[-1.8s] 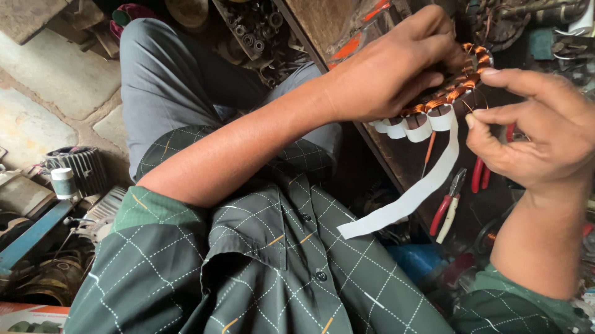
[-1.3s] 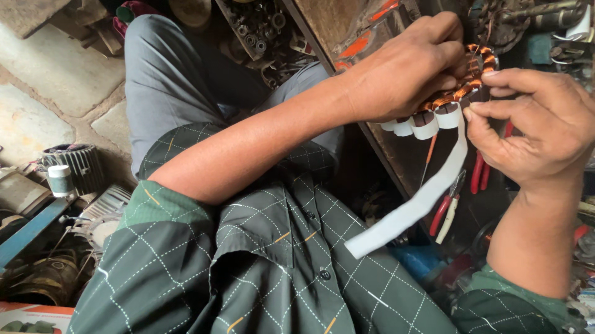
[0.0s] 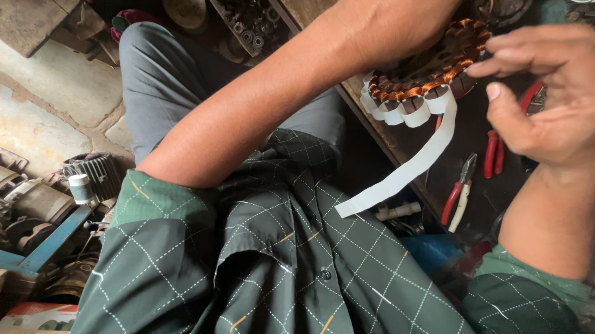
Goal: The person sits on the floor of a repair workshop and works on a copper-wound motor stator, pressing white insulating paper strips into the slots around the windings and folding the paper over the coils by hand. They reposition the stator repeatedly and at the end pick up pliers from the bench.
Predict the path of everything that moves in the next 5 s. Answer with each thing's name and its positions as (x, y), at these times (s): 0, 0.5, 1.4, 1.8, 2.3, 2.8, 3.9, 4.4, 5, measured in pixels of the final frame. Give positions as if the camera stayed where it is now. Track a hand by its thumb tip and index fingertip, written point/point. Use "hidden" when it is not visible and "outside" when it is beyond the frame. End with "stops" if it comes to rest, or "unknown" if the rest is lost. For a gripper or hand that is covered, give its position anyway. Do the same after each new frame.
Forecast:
right hand: (496, 78)/(518, 49) (479, 61)/(485, 43) (495, 90)/(504, 69) (498, 85)/(506, 74) (501, 81)/(507, 76) (487, 87)/(503, 79) (498, 93)/(506, 82) (487, 88)/(495, 81) (487, 83)/(494, 73)

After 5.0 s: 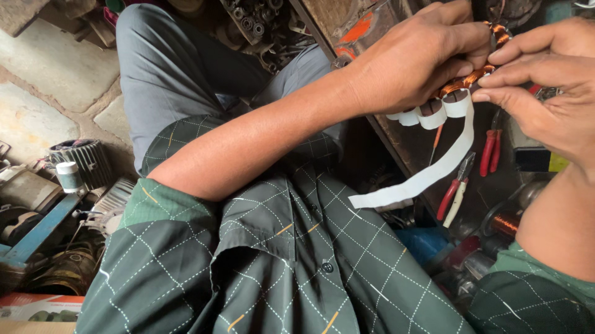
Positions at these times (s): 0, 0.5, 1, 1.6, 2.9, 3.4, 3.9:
left hand: (469, 68)/(477, 53) (476, 44)/(472, 30) unknown
right hand: (487, 88)/(495, 79) (497, 91)/(514, 57) (483, 46)/(484, 42) (481, 23)/(481, 28) (367, 118)/(370, 116) (370, 108)/(377, 99) (391, 103)/(413, 86)

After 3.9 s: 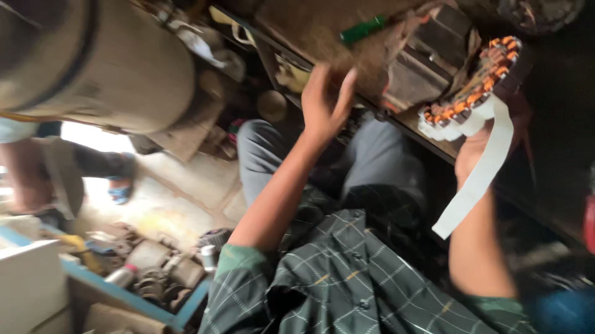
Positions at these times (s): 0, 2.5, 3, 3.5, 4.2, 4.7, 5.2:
green-handled screwdriver: (364, 30) (364, 30) (364, 30) (364, 30) (323, 54) (413, 85) (424, 100)
right hand: (474, 122)/(493, 99) (540, 144)/(543, 110) (528, 140)/(533, 113) (482, 154)/(516, 104) (500, 134)/(511, 90) (495, 136)/(512, 96) (495, 139)/(509, 101)

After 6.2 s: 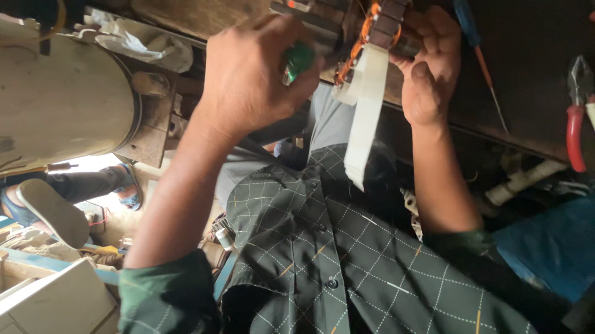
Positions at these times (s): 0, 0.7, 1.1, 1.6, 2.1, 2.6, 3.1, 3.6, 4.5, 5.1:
copper-wound stator with white paper strip: (374, 42) (374, 42) (374, 42) (374, 42) (374, 42) (374, 42) (374, 42) (374, 42) (394, 35) (545, 82)
green-handled screwdriver: (297, 61) (294, 57) (275, 53) (246, 62) (254, 69) (283, 90) (319, 101) (309, 107) (344, 104) (346, 105)
brown cloth rag: (351, 32) (351, 32) (351, 32) (351, 32) (351, 32) (351, 32) (351, 32) (351, 32) (351, 32) (467, 2)
left hand: (313, 64)/(298, 49) (318, 44)/outside (306, 39)/outside (241, 28)/(260, 21) (244, 48)/(253, 64) (270, 74)/(272, 73) (336, 110)/(333, 106) (334, 129)/(339, 130) (367, 121)/(378, 133) (367, 107)/(384, 104)
right hand: (420, 74)/(433, 12) (420, 39)/(389, 10) (402, 15)/(376, 6) (400, 9)/outside (404, 19)/outside (396, 16)/outside (396, 37)/(380, 5) (395, 45)/(386, 8) (443, 16)/outside (594, 82)/(562, 26)

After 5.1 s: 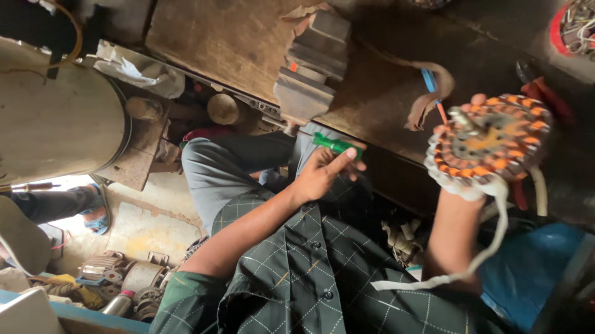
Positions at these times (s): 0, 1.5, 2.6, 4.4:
copper-wound stator with white paper strip: (489, 144) (493, 78) (478, 90) (478, 90)
green-handled screwdriver: (333, 145) (325, 138) (321, 137) (284, 138)
brown cloth rag: (432, 82) (416, 94) stops
left hand: (353, 150)/(366, 148) (340, 151)/(345, 137) (320, 157)/(292, 141) (276, 131)/(285, 134)
right hand: (523, 146)/(499, 102) (486, 73)/(529, 40) (336, 150)/(351, 136) (314, 59)/(324, 66)

